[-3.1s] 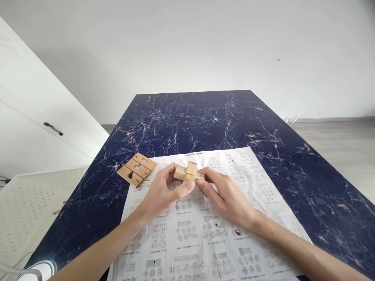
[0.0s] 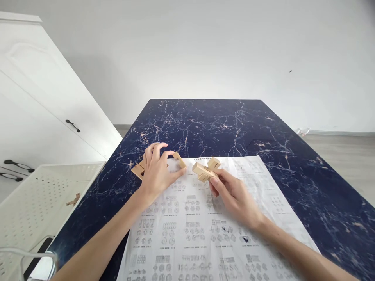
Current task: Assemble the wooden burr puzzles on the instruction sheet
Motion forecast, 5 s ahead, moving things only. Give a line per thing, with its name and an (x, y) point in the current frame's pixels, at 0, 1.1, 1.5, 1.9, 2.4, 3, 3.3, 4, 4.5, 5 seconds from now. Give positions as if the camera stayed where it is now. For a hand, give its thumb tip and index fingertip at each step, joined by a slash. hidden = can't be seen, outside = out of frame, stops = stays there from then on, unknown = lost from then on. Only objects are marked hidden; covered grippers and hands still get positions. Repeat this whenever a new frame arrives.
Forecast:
light notched wooden block marked 2: (203, 172) (204, 183) (207, 188) (230, 188) (201, 161) (189, 174) stops
light notched wooden block marked 1: (211, 167) (199, 181) (200, 176) (199, 185) (186, 160) (182, 162) (182, 162) (186, 164) (176, 164) (176, 164)
flat notched wooden slat marked 3: (138, 171) (138, 171) (138, 171) (138, 171) (138, 171) (145, 177) (144, 177) (142, 176) (148, 176) (154, 175)
flat notched wooden slat marked 1: (142, 164) (142, 164) (142, 164) (142, 164) (142, 164) (151, 171) (154, 170) (150, 169) (163, 170) (159, 172)
flat slotted wooden slat marked 2: (158, 160) (158, 160) (158, 160) (158, 160) (158, 160) (157, 164) (159, 164) (156, 163) (160, 166) (164, 169)
left hand: (187, 167)/(177, 157) (206, 201)/(202, 171) (207, 198)/(203, 169) (208, 202)/(203, 175) (196, 163)/(184, 157) (165, 179)/(148, 157) (167, 172)/(155, 158) (198, 168)/(193, 157) (180, 175)/(167, 151) (169, 179)/(157, 159)
right hand: (212, 176)/(209, 185) (207, 188)/(205, 192) (211, 190)/(206, 182) (229, 182)/(225, 172) (202, 164)/(201, 162) (253, 220)/(245, 202) (270, 221)/(263, 208) (268, 223)/(262, 211) stops

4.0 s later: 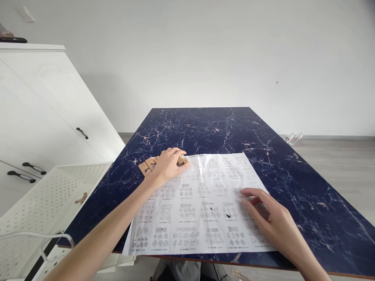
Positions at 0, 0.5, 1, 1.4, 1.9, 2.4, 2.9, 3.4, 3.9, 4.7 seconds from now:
light notched wooden block marked 1: (181, 161) (173, 160) stops
flat notched wooden slat marked 3: (145, 169) (150, 169) (154, 169) (154, 171) (156, 199) (200, 188) (200, 192) (196, 189) (195, 189) (189, 188)
flat notched wooden slat marked 1: (151, 164) (162, 165) (158, 167) (158, 167) (163, 195) (207, 185) (209, 188) (206, 187) stops
flat slotted wooden slat marked 2: (156, 159) (159, 162) (162, 164) (163, 165) (173, 192) (213, 183) (215, 188) (214, 188) (214, 188) (229, 194)
left hand: (191, 163)/(187, 155) (176, 169)/(166, 150) (166, 172)/(157, 157) (166, 174)/(157, 159) (175, 205)/(171, 179) (222, 201)/(213, 172) (223, 212)/(213, 171) (208, 209)/(203, 174) (206, 207)/(201, 174) (190, 204)/(195, 174)
right hand: (245, 202)/(241, 195) (244, 202)/(241, 195) (244, 203)/(242, 196) (245, 203)/(242, 195) (246, 203)/(242, 196) (246, 201)/(241, 195) (245, 200)/(241, 195) (244, 200)/(239, 195) (221, 205)/(216, 190) (229, 206)/(231, 201)

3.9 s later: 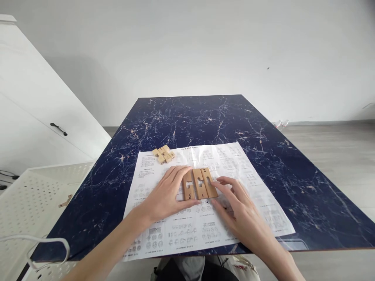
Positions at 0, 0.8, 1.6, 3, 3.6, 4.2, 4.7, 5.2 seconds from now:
flat notched wooden slat marked 3: (189, 185) (182, 184) (184, 183) (193, 202) (202, 196) (200, 196) (196, 200) (198, 210)
flat slotted wooden slat marked 2: (209, 183) (225, 187) (226, 183) (206, 194) (201, 191) (199, 191) (195, 194) (198, 193)
left hand: (201, 203)/(195, 168) (184, 201)/(188, 169) (181, 189)/(174, 205) (192, 203)/(192, 217) (205, 202)/(205, 218) (203, 201)/(201, 218) (200, 205)/(199, 222) (201, 205)/(201, 224)
right hand: (216, 200)/(211, 185) (225, 199)/(226, 194) (229, 191)/(225, 196) (214, 212)/(201, 186) (214, 206)/(204, 182) (215, 206)/(200, 186) stops

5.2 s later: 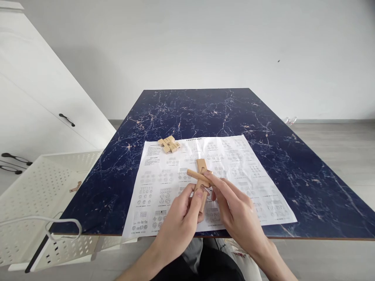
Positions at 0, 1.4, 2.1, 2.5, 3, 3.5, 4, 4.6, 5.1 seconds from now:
flat notched wooden slat marked 3: (202, 192) (203, 194) (196, 194) (196, 186) (192, 178) (188, 168) (187, 169) (187, 178) (186, 181)
flat notched wooden slat marked 1: (202, 170) (202, 170) (202, 170) (202, 170) (202, 170) (203, 175) (223, 159) (203, 173) (192, 176)
flat slotted wooden slat marked 2: (202, 178) (203, 185) (194, 184) (195, 176) (193, 170) (189, 161) (189, 162) (185, 170) (194, 175)
left hand: (205, 188)/(204, 206) (208, 188)/(206, 208) (194, 163)/(188, 186) (204, 164)/(198, 178) (194, 157)/(192, 172) (187, 150)/(184, 165) (184, 150)/(183, 164) (190, 154)/(188, 170) (192, 156)/(195, 171)
right hand: (218, 193)/(204, 174) (212, 195)/(202, 183) (204, 190)/(192, 179) (206, 182)/(191, 170) (199, 174)/(186, 165) (202, 180)/(208, 180) (225, 167)/(224, 180) (214, 167)/(209, 172) (202, 169)/(200, 173)

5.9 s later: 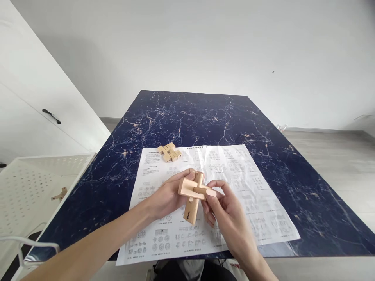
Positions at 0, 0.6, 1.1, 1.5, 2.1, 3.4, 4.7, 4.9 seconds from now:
light notched wooden block marked 2: (175, 151) (175, 151) (175, 151) (175, 151) (175, 150) (206, 193) (217, 197) (224, 190)
light notched wooden block marked 1: (170, 152) (170, 152) (170, 152) (170, 152) (170, 151) (202, 194) (205, 190) (205, 190)
plain light notched wooden block: (163, 153) (163, 153) (163, 153) (163, 153) (164, 153) (192, 199) (175, 171) (187, 162)
flat notched wooden slat marked 3: (194, 199) (194, 203) (190, 207) (206, 205) (267, 156) (263, 153) stops
flat notched wooden slat marked 1: (197, 190) (196, 193) (189, 203) (206, 202) (266, 156) stops
flat slotted wooden slat marked 2: (200, 190) (199, 193) (192, 204) (207, 196) (268, 154) (262, 151) stops
left hand: (199, 171)/(199, 184) (201, 174)/(200, 188) (201, 179)/(200, 194) (197, 166)/(210, 185) (178, 157)/(172, 145) (217, 208)/(209, 177) (183, 153)/(191, 169) (196, 155)/(201, 159)
right hand: (207, 187)/(205, 191) (206, 192)/(204, 197) (202, 202)/(205, 211) (223, 198)/(217, 208) (275, 156)/(278, 162) (252, 202)/(245, 200) (225, 205)/(221, 203) (232, 191)/(227, 194)

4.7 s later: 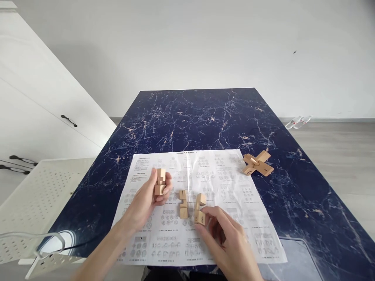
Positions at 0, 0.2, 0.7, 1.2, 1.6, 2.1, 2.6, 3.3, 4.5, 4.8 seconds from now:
light notched wooden block marked 2: (200, 209) (205, 204) (192, 168) (192, 167) (186, 167) (184, 172) stops
plain light notched wooden block: (160, 182) (171, 172) (172, 166) (173, 165) (178, 167) (182, 167) (182, 169) (181, 170) (183, 171) hidden
left hand: (161, 168)/(171, 183) (175, 169)/(183, 172) (178, 172)/(182, 169) (179, 168)/(185, 168) (183, 173)/(190, 165) (184, 179)/(189, 164) (184, 181)/(190, 164) (183, 182)/(190, 164) (184, 181)/(191, 162) (183, 185)/(195, 166)
right hand: (199, 224)/(199, 219) (205, 212)/(204, 212) (198, 178)/(197, 172) (191, 174)/(189, 167) (194, 176)/(186, 164) (189, 179)/(193, 178) (189, 183)/(191, 180) (188, 183)/(190, 181) (188, 182)/(188, 180) (191, 179)/(192, 190)

